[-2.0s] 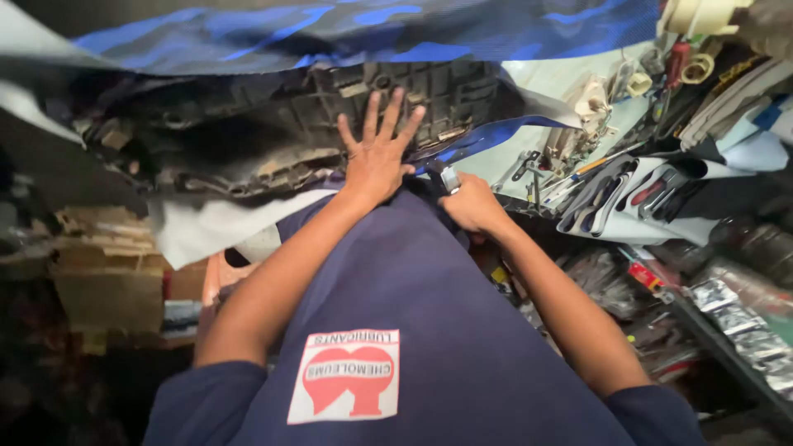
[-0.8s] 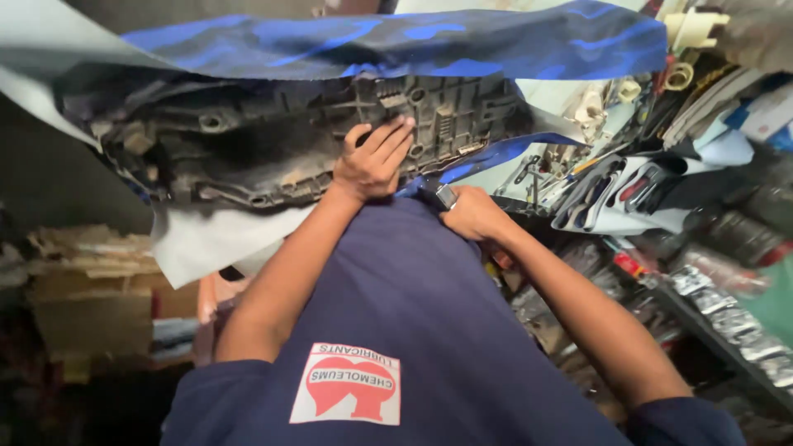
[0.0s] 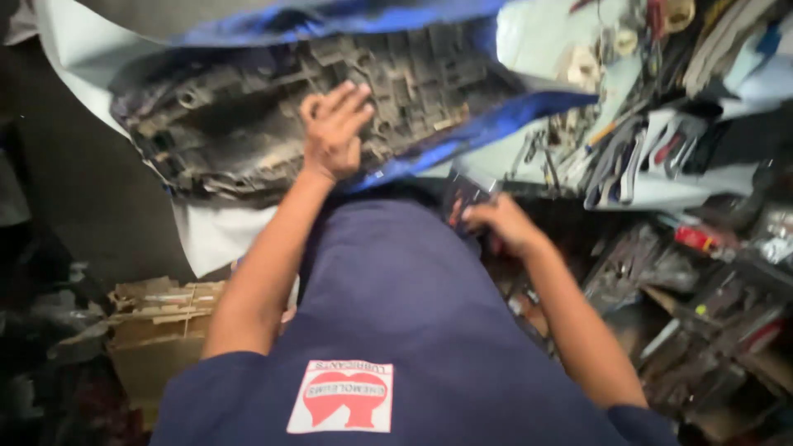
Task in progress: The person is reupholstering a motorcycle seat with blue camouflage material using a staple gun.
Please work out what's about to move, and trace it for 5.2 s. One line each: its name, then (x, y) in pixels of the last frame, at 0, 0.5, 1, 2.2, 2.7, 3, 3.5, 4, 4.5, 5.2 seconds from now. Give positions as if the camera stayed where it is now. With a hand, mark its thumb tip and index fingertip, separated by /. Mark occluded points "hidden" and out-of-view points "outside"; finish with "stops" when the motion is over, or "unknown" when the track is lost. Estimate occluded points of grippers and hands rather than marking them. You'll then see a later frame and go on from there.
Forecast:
motorcycle seat with blue camouflage cover: (322, 111) (330, 116) (370, 111) (505, 84) (425, 182) (411, 186) (364, 162) (341, 140) (350, 166) (404, 169)
metal staple gun: (468, 198) (521, 111) stops
left hand: (355, 133)/(368, 109) (407, 177)/(379, 105) (408, 178)/(396, 117) (659, 197)/outside (327, 92)/(353, 45) (173, 87)/(230, 48) (245, 27)/outside (256, 54)/(259, 7) (252, 22)/(254, 16) (377, 162)/(347, 114)
right hand: (470, 214)/(460, 204) (465, 194)/(479, 179) (616, 171)/(629, 170) (524, 92)/(460, 57) (484, 284)/(583, 234) (407, 238)/(473, 187) (329, 85)/(334, 81) (315, 67)/(318, 55) (310, 49)/(332, 88) (455, 165)/(479, 156)

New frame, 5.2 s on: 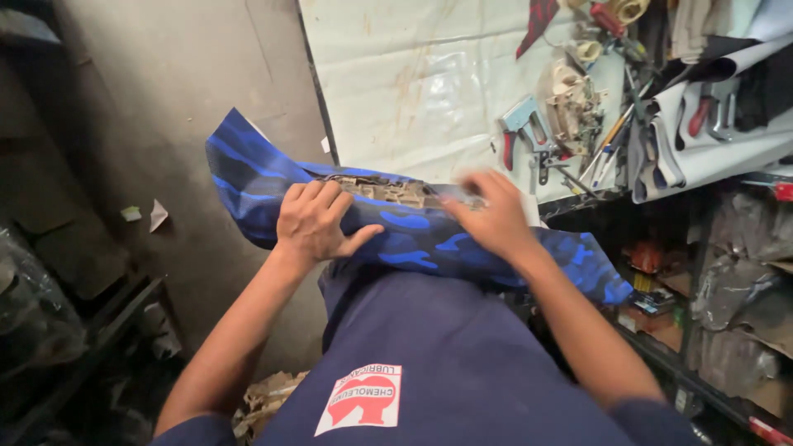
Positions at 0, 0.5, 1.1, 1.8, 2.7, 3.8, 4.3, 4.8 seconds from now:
motorcycle seat with blue camouflage cover: (403, 223) (434, 212) (416, 116) (403, 139) (382, 154) (390, 141) (376, 142) (406, 147)
metal staple gun: (524, 129) (524, 129) (524, 129) (517, 80) (456, 204) (487, 203) (448, 188) (510, 217)
left hand: (379, 227)/(344, 203) (340, 256)/(320, 229) (436, 228)/(421, 228) (431, 234)/(429, 221) (382, 193)/(371, 170) (375, 171)/(332, 142) (370, 168)/(329, 143) (376, 163)/(327, 136)
right hand: (444, 204)/(463, 188) (553, 266)/(540, 230) (539, 63)/(547, 33) (505, 99)/(535, 64) (460, 219)/(473, 217) (501, 224)/(495, 218) (467, 200)/(476, 194) (525, 237)/(531, 231)

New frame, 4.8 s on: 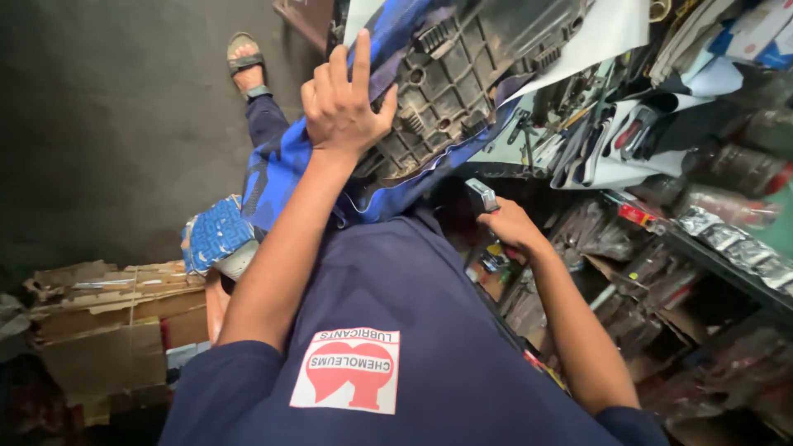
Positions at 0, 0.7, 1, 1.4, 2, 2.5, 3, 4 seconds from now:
motorcycle seat with blue camouflage cover: (440, 87) (435, 121) (462, 141) (573, 175) (749, 190) (446, 113) (392, 70) (385, 75)
metal staple gun: (480, 198) (498, 169) (490, 170) (477, 170) (458, 171) stops
left hand: (391, 89)/(360, 29) (340, 127)/(342, 140) (380, 133)/(384, 145) (685, 437)/(714, 227) (757, 251)/(680, 153) outside outside outside
right hand: (481, 221)/(484, 216) (488, 158)/(474, 153) (535, 166)/(517, 153) (645, 163)/(624, 163) outside (619, 46)/(579, 5) outside outside

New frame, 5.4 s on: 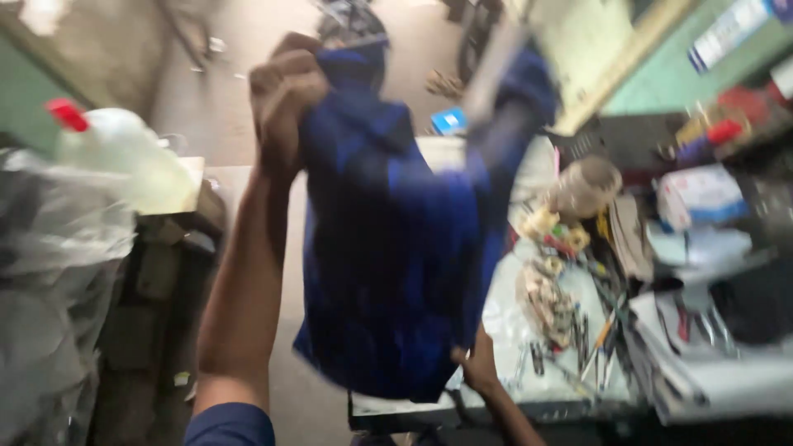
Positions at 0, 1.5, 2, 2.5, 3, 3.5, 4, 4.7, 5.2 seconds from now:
motorcycle seat with blue camouflage cover: (396, 248) (365, 358) (373, 319) (370, 317) (358, 319) (344, 317) (348, 303) (355, 301) (362, 299)
left hand: (312, 87)/(321, 104) (290, 261)/(313, 181) (313, 236)/(303, 168) (348, 228)/(300, 155) (348, 254)/(307, 171) (344, 238)/(294, 166) (345, 250)/(279, 188) (342, 241)/(257, 182) (352, 240)/(245, 180)
right hand: (452, 351)/(456, 313) (373, 239)/(373, 252) (455, 226)/(429, 228) (340, 221)/(381, 243) (350, 228)/(336, 206) (349, 222)/(342, 222) (354, 233)/(343, 216) (359, 213)/(372, 214) (525, 174)/(520, 204)

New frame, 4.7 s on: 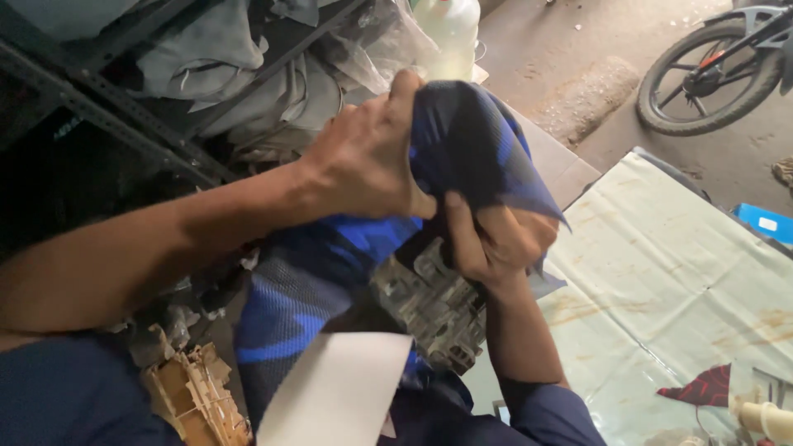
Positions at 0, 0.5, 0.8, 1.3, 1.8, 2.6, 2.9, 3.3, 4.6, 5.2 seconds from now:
motorcycle seat with blue camouflage cover: (390, 248) (399, 254) (402, 256) (392, 249) (383, 251) (393, 280) (417, 283) (442, 296) (408, 270) (398, 284)
metal staple gun: (503, 413) (503, 413) (503, 413) (503, 413) (503, 413) (503, 413) (503, 413) (503, 413) (598, 359) (502, 310)
left hand: (428, 199)/(409, 99) (438, 207)/(403, 90) (444, 217)/(419, 91) (437, 214)/(418, 100) (431, 218)/(435, 88) (445, 244)/(457, 108) (460, 227)/(458, 115) (477, 227)/(509, 117) (460, 212)/(460, 97) (453, 218)/(444, 118)
right hand: (456, 187)/(466, 198) (689, 325)/(648, 346) (524, 271)/(535, 277) (478, 205)/(476, 200) (472, 237)/(471, 235) (470, 255)/(467, 260) (476, 245)/(484, 272) (575, 344)/(559, 342) (606, 426)/(610, 336) (563, 410)/(573, 304)

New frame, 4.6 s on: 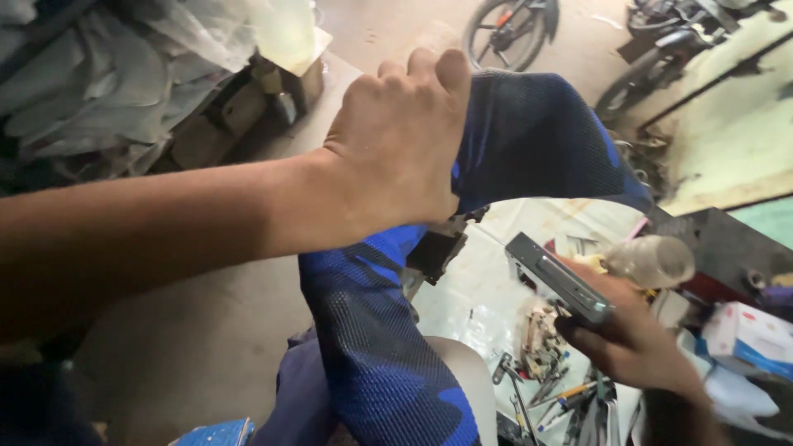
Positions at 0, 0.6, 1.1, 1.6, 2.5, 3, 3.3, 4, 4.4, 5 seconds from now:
motorcycle seat with blue camouflage cover: (403, 248) (395, 264) (393, 274) (399, 268) (413, 248) (417, 235) (400, 211) (418, 115) (356, 194) (402, 240)
metal staple gun: (558, 282) (509, 263) (519, 257) (510, 253) (455, 334) (516, 296) (493, 285) (478, 263) (454, 358) hidden
left hand: (439, 182)/(434, 68) (432, 189)/(419, 90) (428, 170)/(424, 90) (437, 178)/(429, 93) (458, 204)/(437, 75) (470, 189)/(480, 93) (442, 170)/(466, 90) (399, 121)/(434, 64) (385, 140)/(422, 53) (421, 168)/(417, 93)
right hand: (564, 332)/(553, 263) (561, 328)/(539, 243) (544, 304)/(529, 232) (520, 289)/(520, 194) (454, 334)/(449, 336) (507, 338)/(504, 314) (473, 326)/(464, 305) (452, 276)/(456, 225) (459, 392)/(447, 348) (428, 312)/(439, 296)

